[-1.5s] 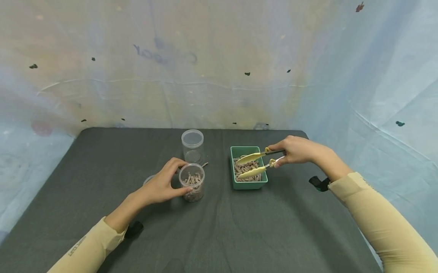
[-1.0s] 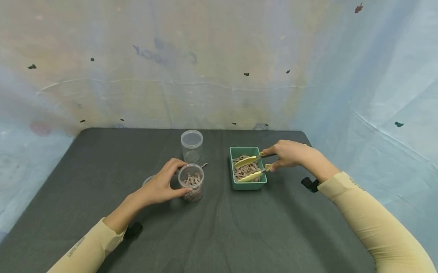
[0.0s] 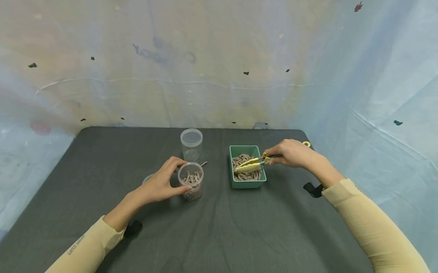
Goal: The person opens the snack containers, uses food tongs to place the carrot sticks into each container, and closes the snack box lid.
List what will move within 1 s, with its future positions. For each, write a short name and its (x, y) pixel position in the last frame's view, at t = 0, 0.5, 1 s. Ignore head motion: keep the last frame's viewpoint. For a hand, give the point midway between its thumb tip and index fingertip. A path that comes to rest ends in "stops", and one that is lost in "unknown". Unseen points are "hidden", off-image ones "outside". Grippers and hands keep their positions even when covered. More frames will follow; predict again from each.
yellow-tipped food tongs: (266, 159) (275, 158) (256, 148)
small pinch of brownish carrot sticks: hidden (241, 163) (218, 160)
right hand: (265, 162) (275, 160) (255, 152)

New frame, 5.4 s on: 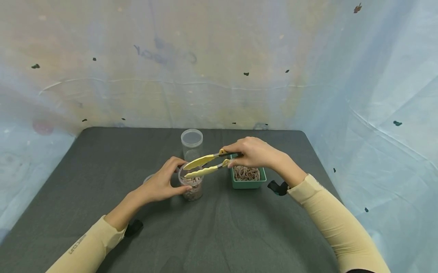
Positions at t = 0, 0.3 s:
yellow-tipped food tongs: (224, 158) (235, 155)
right hand: (222, 162) (231, 159)

